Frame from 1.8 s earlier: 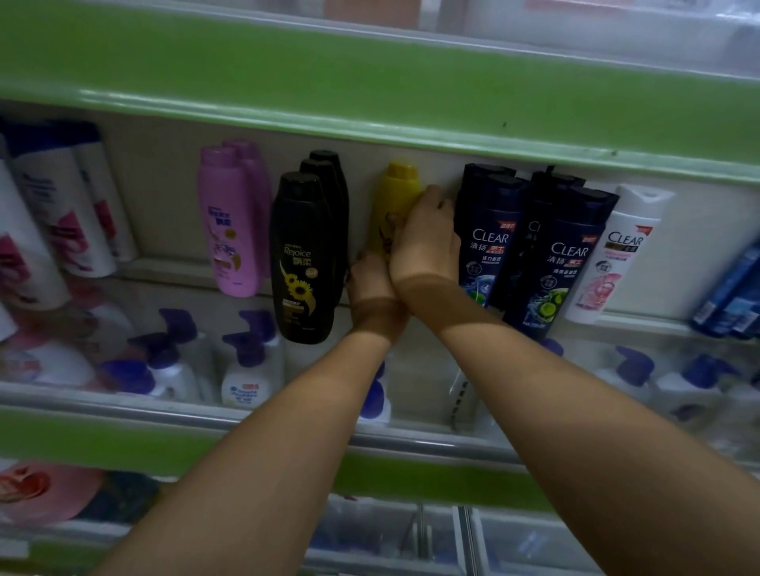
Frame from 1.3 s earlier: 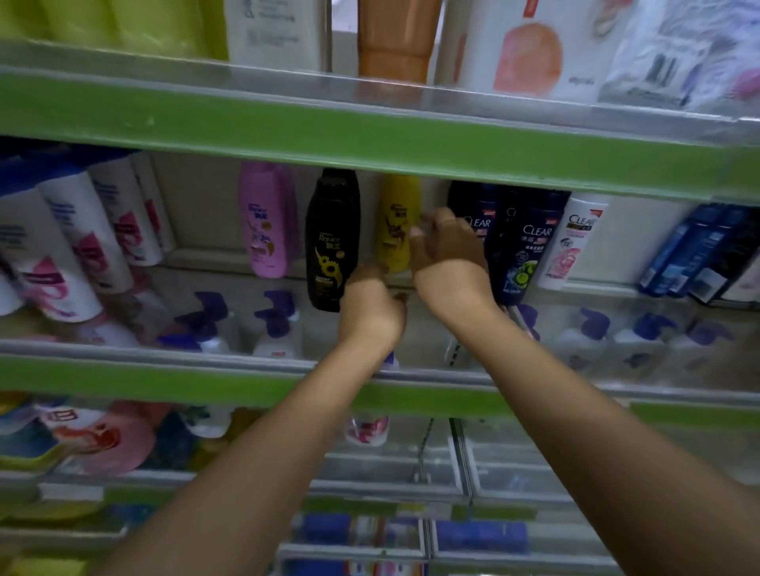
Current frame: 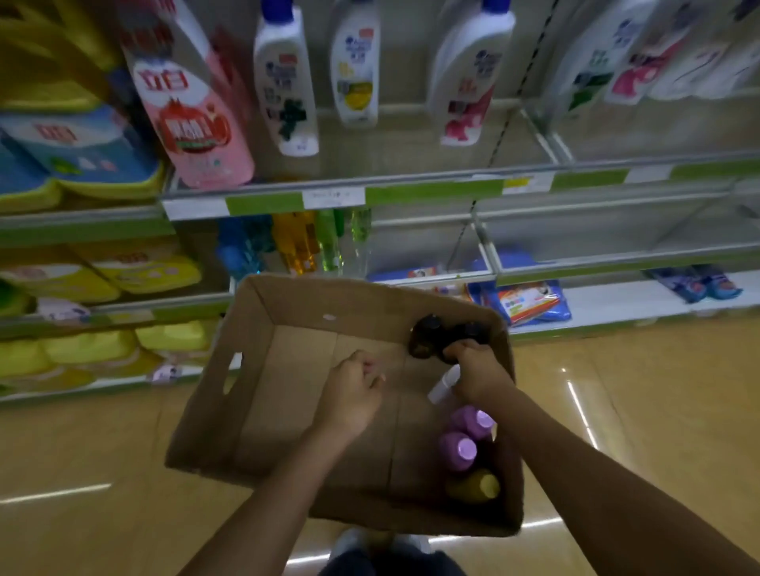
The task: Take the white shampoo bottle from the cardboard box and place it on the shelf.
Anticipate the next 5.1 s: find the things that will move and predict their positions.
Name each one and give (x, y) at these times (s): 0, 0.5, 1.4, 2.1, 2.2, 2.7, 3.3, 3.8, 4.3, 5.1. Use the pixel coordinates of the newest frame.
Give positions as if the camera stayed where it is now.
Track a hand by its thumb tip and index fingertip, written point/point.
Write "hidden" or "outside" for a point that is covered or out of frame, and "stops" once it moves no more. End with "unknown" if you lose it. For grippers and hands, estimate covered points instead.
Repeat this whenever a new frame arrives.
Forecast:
white Clear shampoo bottle: (446, 384) (434, 374) hidden hidden hidden hidden outside outside outside outside
left hand: (381, 371)/(377, 357) (420, 391)/(398, 348) unknown
right hand: (451, 386)/(445, 349) (445, 366)/(437, 347) unknown

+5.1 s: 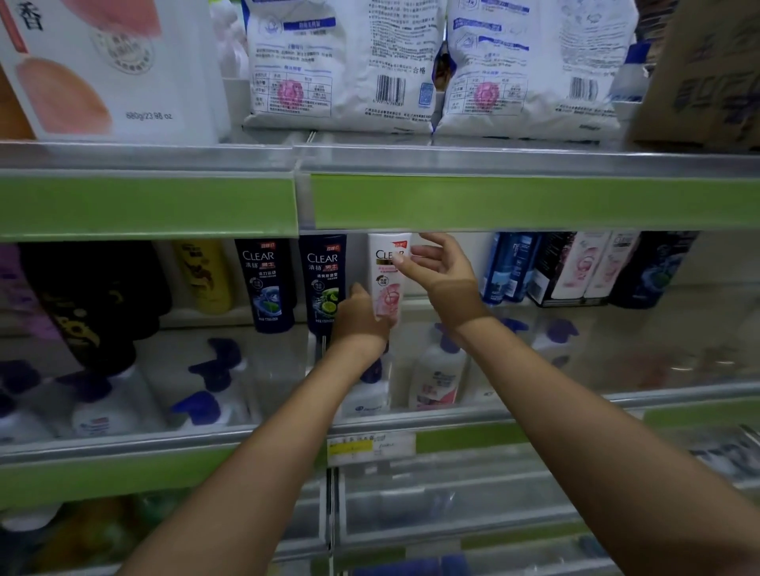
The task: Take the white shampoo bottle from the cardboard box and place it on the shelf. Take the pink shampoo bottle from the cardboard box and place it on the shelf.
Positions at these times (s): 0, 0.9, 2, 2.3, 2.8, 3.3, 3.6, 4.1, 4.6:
left hand: (392, 310)/(376, 299) outside outside outside outside unknown
right hand: (395, 257)/(416, 235) outside outside outside outside unknown

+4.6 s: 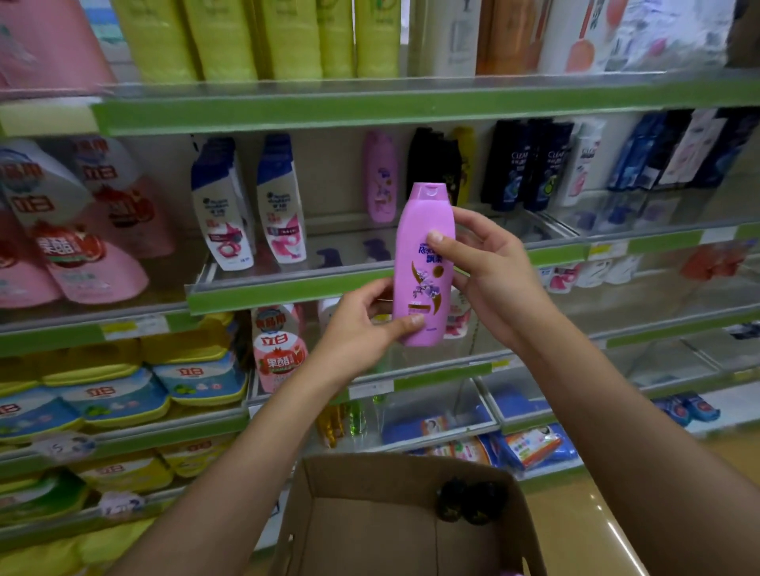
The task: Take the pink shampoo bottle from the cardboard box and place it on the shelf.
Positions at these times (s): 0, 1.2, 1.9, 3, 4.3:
pink shampoo bottle: (424, 265) (388, 191) (390, 188) hidden hidden
pink shampoo bottle: outside outside outside outside (471, 566)
left hand: (425, 317)/(419, 279) (383, 231)/(378, 216) (388, 229)/(368, 209) (446, 535)/(437, 511) outside/(427, 552)
right hand: (429, 241)/(429, 213) (390, 184)/(396, 163) (392, 187)/(411, 160) (498, 504)/(499, 485) (475, 552)/(471, 538)

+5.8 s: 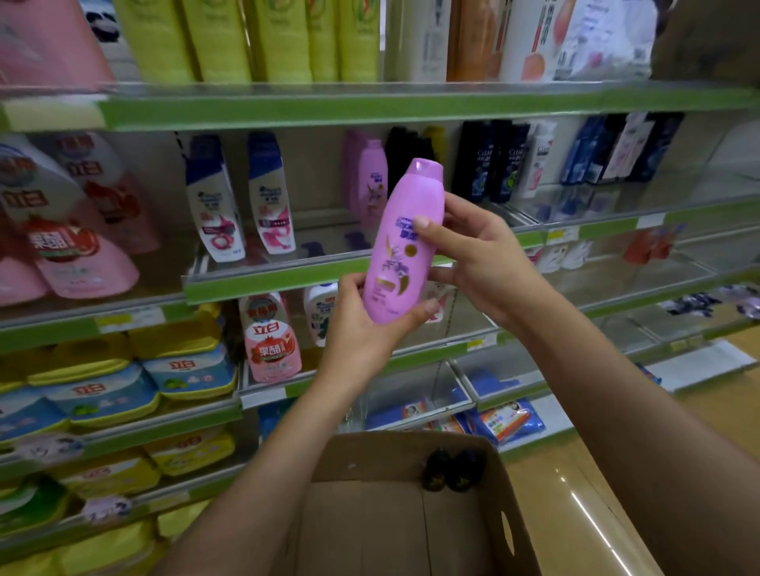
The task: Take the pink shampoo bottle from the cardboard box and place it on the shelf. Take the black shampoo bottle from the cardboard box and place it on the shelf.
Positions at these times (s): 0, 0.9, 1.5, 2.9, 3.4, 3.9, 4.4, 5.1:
pink shampoo bottle: (404, 242) (424, 221) (385, 194) (381, 199) stops
black shampoo bottle: (436, 470) (436, 470) (436, 470) (436, 470) (436, 470) (427, 468) (405, 400) (498, 266)
left hand: (433, 299)/(388, 274) (416, 265)/(411, 247) (381, 231)/(377, 221) (406, 367)/(395, 345) (405, 468)/(396, 446) (398, 482)/(390, 462) (411, 433)/(402, 411) (505, 305)/(477, 299)
right hand: (415, 227)/(406, 203) (435, 195)/(426, 187) (390, 180)/(388, 169) (432, 327)/(438, 308) (440, 451)/(443, 437) (426, 465)/(427, 450) (406, 378)/(407, 363) (497, 224)/(496, 229)

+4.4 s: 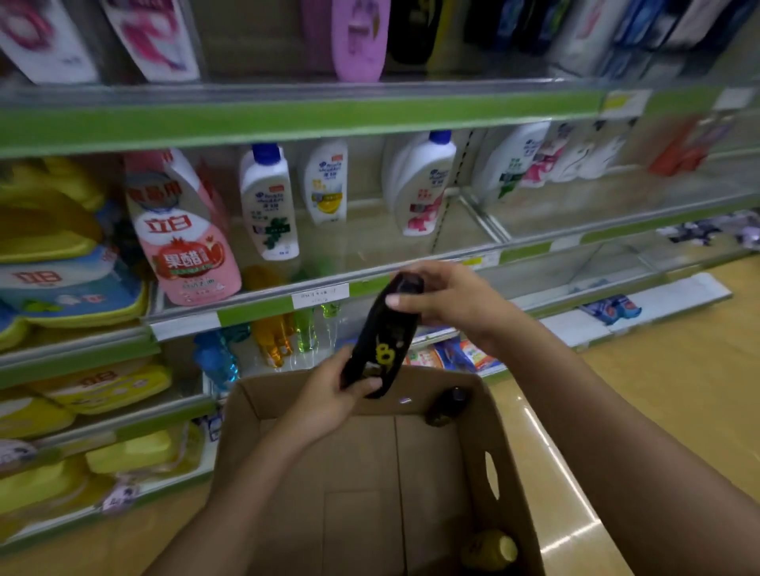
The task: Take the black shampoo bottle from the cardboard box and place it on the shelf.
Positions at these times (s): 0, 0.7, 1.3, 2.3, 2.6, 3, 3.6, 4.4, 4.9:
black shampoo bottle: (384, 336) (683, 5) outside outside outside outside outside stops
left hand: (390, 380)/(379, 350) (635, 146)/(572, 129) (750, 97)/(698, 70) (439, 52)/(421, 28) (429, 51)/(415, 36) (438, 56)/(407, 35) (419, 211)/(406, 193) (376, 407)/(375, 395) (391, 408)/(390, 396)
right hand: (386, 304)/(388, 283) outside outside outside outside outside (497, 165)/(504, 143) (446, 402)/(451, 383) (451, 392)/(448, 384)

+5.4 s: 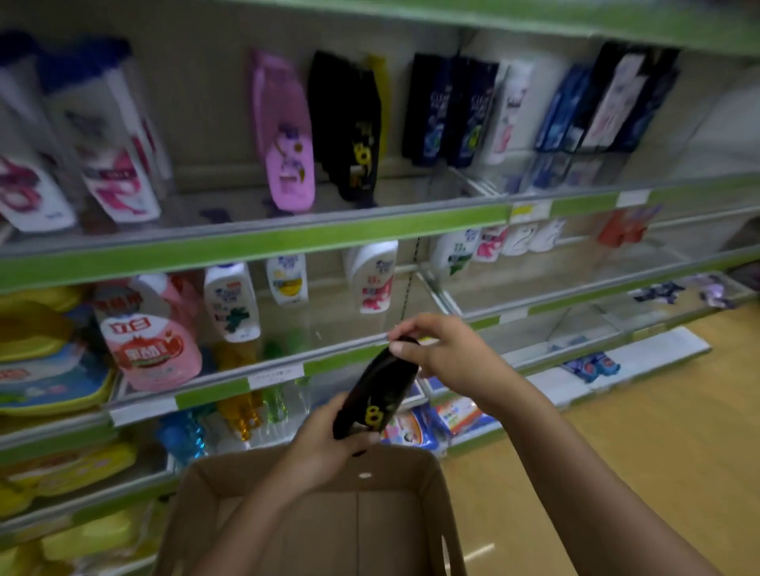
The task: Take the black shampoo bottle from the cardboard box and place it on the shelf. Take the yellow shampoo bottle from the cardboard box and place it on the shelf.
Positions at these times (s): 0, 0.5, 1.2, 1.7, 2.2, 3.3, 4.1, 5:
black shampoo bottle: (376, 395) (377, 243) (388, 174) (382, 121) (369, 146) (365, 200) stops
yellow shampoo bottle: outside outside outside outside outside outside outside (371, 450)
left hand: (385, 439)/(374, 395) (372, 340)/(370, 285) (395, 256)/(384, 222) (379, 175)/(366, 143) (367, 191)/(356, 166) (387, 476)/(374, 453) outside (397, 476)/(382, 450)
right hand: (390, 344)/(388, 339) (391, 170)/(369, 172) (405, 145)/(385, 125) (387, 104)/(393, 82) (372, 132)/(380, 109) (409, 459)/(413, 442) (425, 498)/(419, 485) (370, 394)/(368, 378)

